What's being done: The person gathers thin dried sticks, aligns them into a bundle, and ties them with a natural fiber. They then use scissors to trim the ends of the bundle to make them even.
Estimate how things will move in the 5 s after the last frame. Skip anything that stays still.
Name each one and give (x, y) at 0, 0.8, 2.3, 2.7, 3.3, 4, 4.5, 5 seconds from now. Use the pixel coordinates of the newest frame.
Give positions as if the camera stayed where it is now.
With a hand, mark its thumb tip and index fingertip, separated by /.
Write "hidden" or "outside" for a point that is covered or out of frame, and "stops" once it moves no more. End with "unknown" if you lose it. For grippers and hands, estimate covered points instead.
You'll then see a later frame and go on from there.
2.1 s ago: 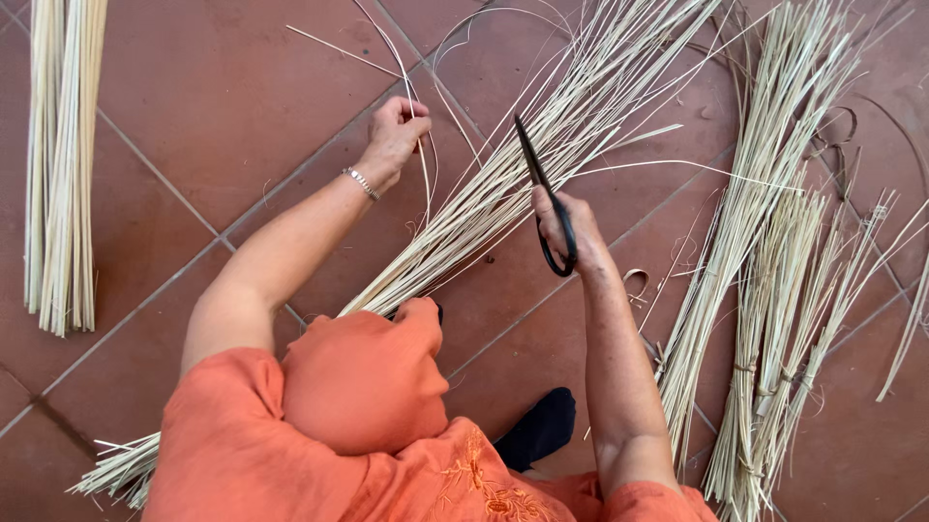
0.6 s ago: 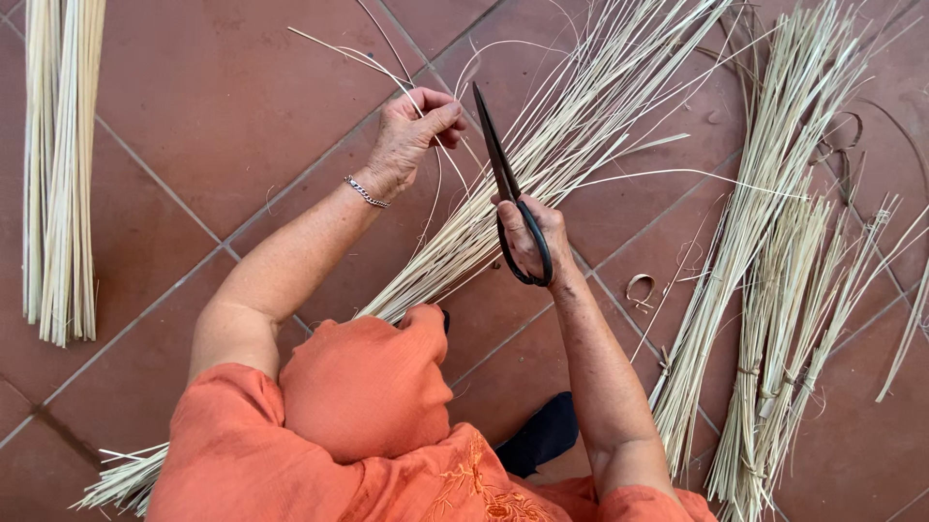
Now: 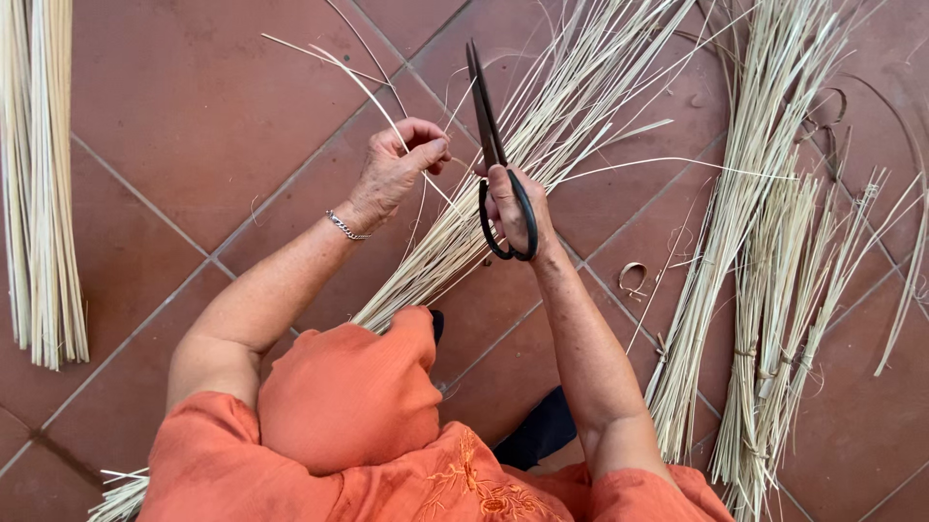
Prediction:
black-handled scissors: (496, 167) (557, 198) (667, 188) (655, 171) (529, 189) (499, 179) (510, 179) (498, 180)
long tied bundle of pale sticks: (436, 257) (436, 257) (437, 245) (391, 271) (360, 289) stops
left hand: (439, 141)/(442, 140) (498, 107)/(477, 86) (413, 252)/(415, 255) (378, 263)/(363, 249) (392, 221)/(389, 211) (399, 91)/(386, 101) (381, 84)/(377, 86) (406, 104)/(416, 91)
right hand: (497, 167)/(478, 178) (564, 198)/(534, 214) (684, 188)/(648, 176) (653, 177)/(638, 154) (521, 190)/(521, 210) (494, 193)/(493, 193) (500, 198)/(505, 179) (485, 204)/(499, 164)

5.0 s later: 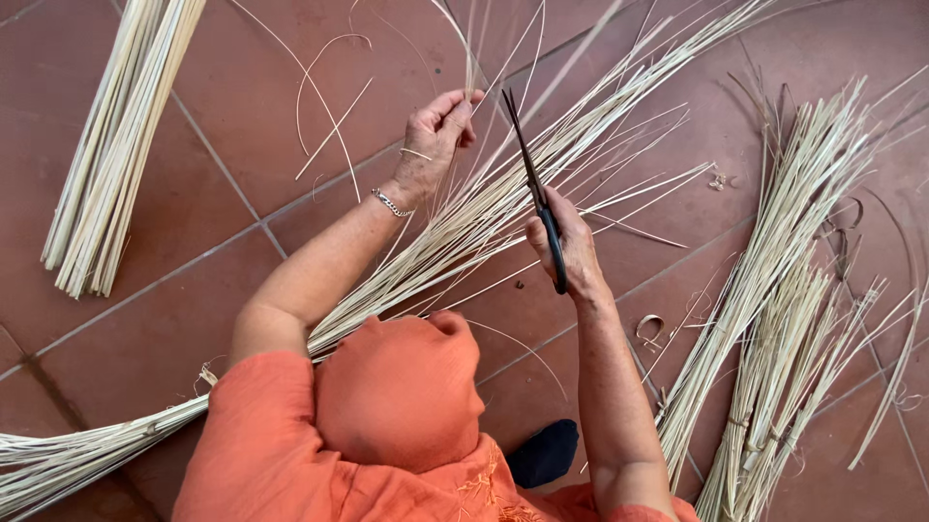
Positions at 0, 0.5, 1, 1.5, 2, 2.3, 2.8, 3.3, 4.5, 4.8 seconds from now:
black-handled scissors: (541, 200) (559, 195) (565, 192) (517, 232) (461, 247) (464, 244) (456, 237) (601, 255) (594, 246) (581, 234)
long tied bundle of pale sticks: (406, 268) (406, 268) (406, 268) (406, 268) (406, 268) (406, 268) (406, 268) (406, 268) (440, 266) (435, 259)
left hand: (468, 107)/(480, 98) (489, 138)/(506, 125) (477, 120)/(488, 103) (400, 147)/(364, 125) (411, 148)/(408, 134) (404, 123)/(413, 115) (401, 145)/(407, 139) (508, 215)/(510, 195) (508, 191)/(519, 160) (498, 206)/(488, 177)
right hand: (526, 221)/(544, 185) (560, 211)/(553, 188) (553, 202)/(547, 200) (523, 235)/(499, 234) (489, 230)/(434, 249) (494, 238)/(436, 251) (471, 222)/(433, 241) (573, 287)/(589, 233) (595, 249)/(573, 249) (587, 230)/(562, 241)

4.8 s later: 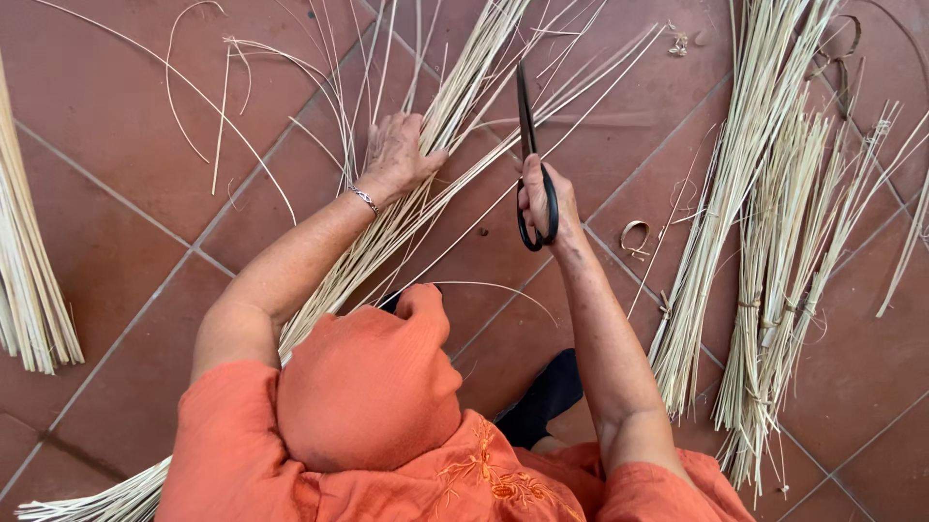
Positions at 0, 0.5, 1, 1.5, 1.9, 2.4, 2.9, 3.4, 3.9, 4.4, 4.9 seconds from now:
black-handled scissors: (530, 162) (528, 141) (487, 153) (518, 154) (508, 154) (577, 143) (510, 141) (499, 132) (502, 136) (433, 180) (416, 161)
long tied bundle of pale sticks: (370, 239) (374, 244) (366, 251) (349, 253) (338, 257) (315, 257) (314, 252) (314, 249) (305, 256) (312, 259) (314, 251)
left hand: (441, 159)/(421, 131) (435, 157)/(424, 146) (427, 158)/(411, 147) (380, 127)/(380, 126) (348, 113)/(350, 115) (306, 101)/(298, 98) (313, 100)/(306, 94) (312, 99)/(308, 93) (305, 88)/(302, 84) (313, 83)/(313, 81) (356, 112)/(356, 109)
right hand: (532, 157)/(515, 175) (560, 130)/(504, 148) (521, 139)/(467, 161) (544, 147)/(494, 158) (534, 144)/(489, 162) (604, 138)/(559, 134) (501, 141)/(500, 146) (491, 133)/(494, 132) (491, 143)/(487, 148) (448, 165)/(418, 192) (411, 183)/(415, 162)

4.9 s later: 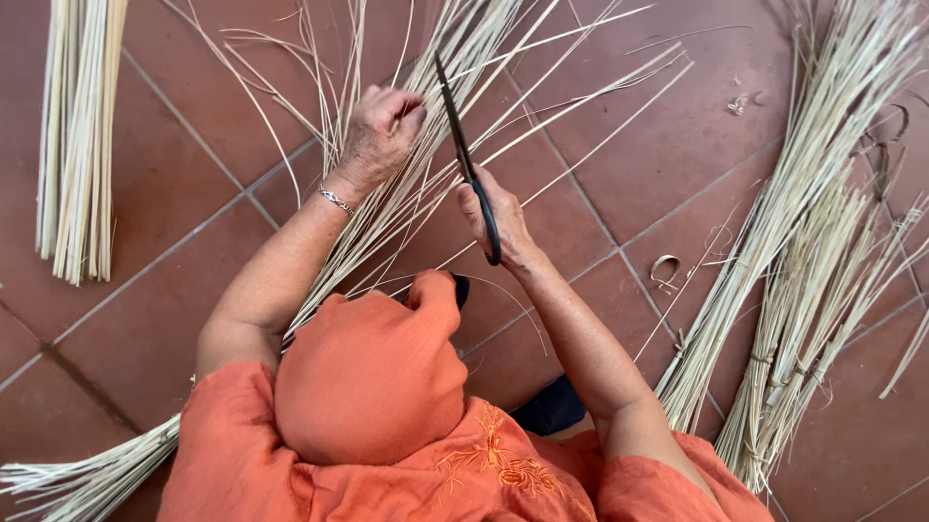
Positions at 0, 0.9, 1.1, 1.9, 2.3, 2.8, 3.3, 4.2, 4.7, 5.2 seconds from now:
black-handled scissors: (469, 167) (609, 133) (626, 133) (632, 153) (658, 129) (624, 122) (611, 121) (664, 83) (646, 101) (522, 128)
long tied bundle of pale sticks: (356, 239) (337, 233) (335, 230) (311, 223) (328, 234) (310, 274) (285, 286) (286, 294) (272, 264) (296, 265)
left hand: (419, 111)/(419, 108) (475, 265)/(490, 177) (449, 226)/(461, 148) (354, 113)/(357, 103) (366, 153)/(369, 138) (324, 266)/(323, 252) (282, 307)/(284, 294) (270, 323)/(284, 300) (280, 264)/(272, 243) (303, 269)/(297, 254)
right hand: (462, 187)/(467, 167) (635, 130)/(592, 123) (651, 128)/(614, 122) (613, 161)/(639, 156) (648, 133)/(639, 128) (641, 123)/(601, 119) (613, 126)/(590, 126) (659, 67)/(644, 92) (633, 100)/(626, 108) (541, 121)/(501, 133)

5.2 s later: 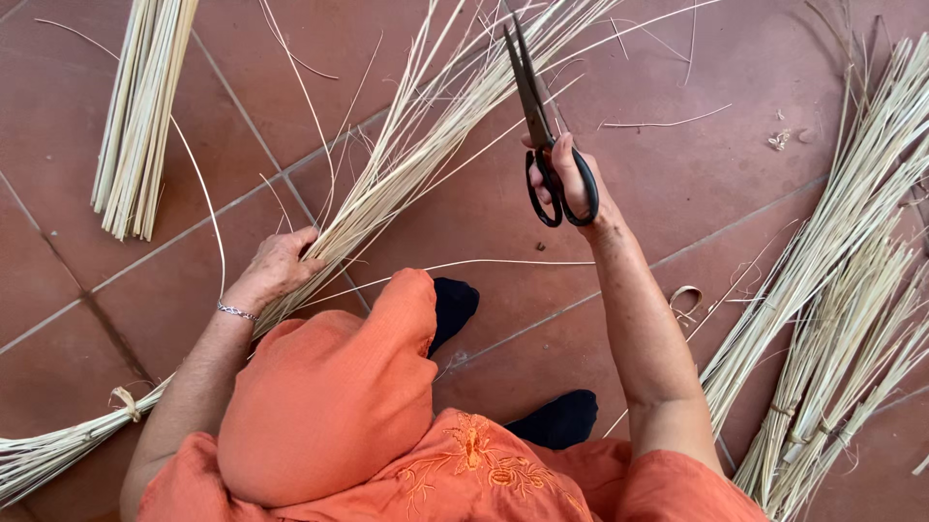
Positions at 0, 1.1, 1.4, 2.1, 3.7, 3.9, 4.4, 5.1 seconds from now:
black-handled scissors: (544, 138) (624, 144) (639, 140) (629, 155) (815, 316) stops
long tied bundle of pale sticks: (319, 258) (231, 268) (214, 272) (219, 262) hidden (501, 160) (525, 234) (568, 232)
left hand: (325, 262)/(321, 247) (253, 288)/(169, 232) (245, 335)/(231, 264) (217, 324)/(187, 262) (496, 161)/(414, 59) (554, 192)/(501, 135) (508, 266)/(487, 224) (568, 265)/(592, 170)
right hand: (564, 131)/(526, 142) (635, 151)/(648, 139) (648, 151)/(668, 138) (624, 185)/(654, 162) (606, 185)/(632, 148) (624, 209)/(593, 119) (732, 190)/(689, 137) (792, 162)/(761, 195)

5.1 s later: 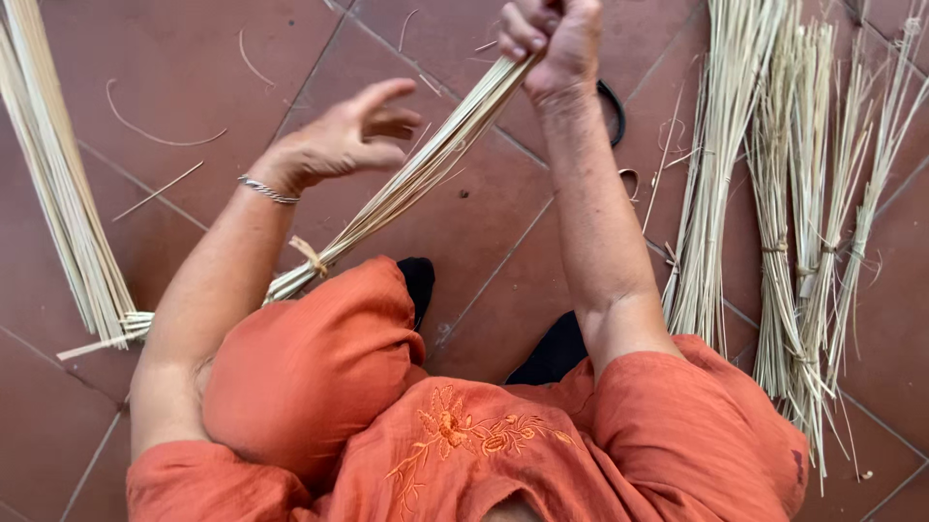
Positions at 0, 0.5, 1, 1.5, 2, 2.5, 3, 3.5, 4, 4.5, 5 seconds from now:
long tied bundle of pale sticks: (436, 152) (424, 110) (346, 100) (316, 96) (310, 102) (294, 98) (282, 107) (292, 93) (294, 97) (296, 83) (283, 73)
long greenish stick bundle: (718, 145) (718, 145) (718, 145) (655, 162) (677, 183) (626, 146) (745, 229) (671, 167) (640, 161) (620, 139) (565, 126)
short tied stick bundle: (772, 218) (772, 218) (772, 218) (772, 218) (772, 218) (772, 218) (772, 218) (772, 218) (746, 224) (665, 195) (587, 180)
short tied stick bundle: (809, 232) (809, 232) (809, 232) (809, 232) (809, 232) (809, 232) (809, 232) (809, 232) (766, 201) (688, 176) (619, 167)
thin tied stick bundle: (859, 232) (859, 232) (859, 232) (859, 232) (859, 232) (859, 232) (859, 232) (859, 232) (778, 175) (703, 155) (643, 159)
left hand: (410, 169)/(411, 84) (458, 146)/(449, 112) (373, 92)/(372, 116) (341, 46)/(340, 96) (349, 77)/(329, 93) (334, 93)/(314, 103) (322, 109)/(300, 115) (334, 97)/(316, 104) (330, 100)/(310, 107) (338, 95)/(322, 97) (324, 99)/(307, 93)
right hand: outside/(561, 16) outside/(469, 13) (376, 63)/(378, 16) (628, 131)/(638, 128) (638, 147)/(678, 140) (602, 136)/(627, 119) (708, 183)/(710, 168) (661, 216)/(756, 185) (637, 240)/(707, 196) (641, 201)/(694, 163) (743, 173)/(772, 153)

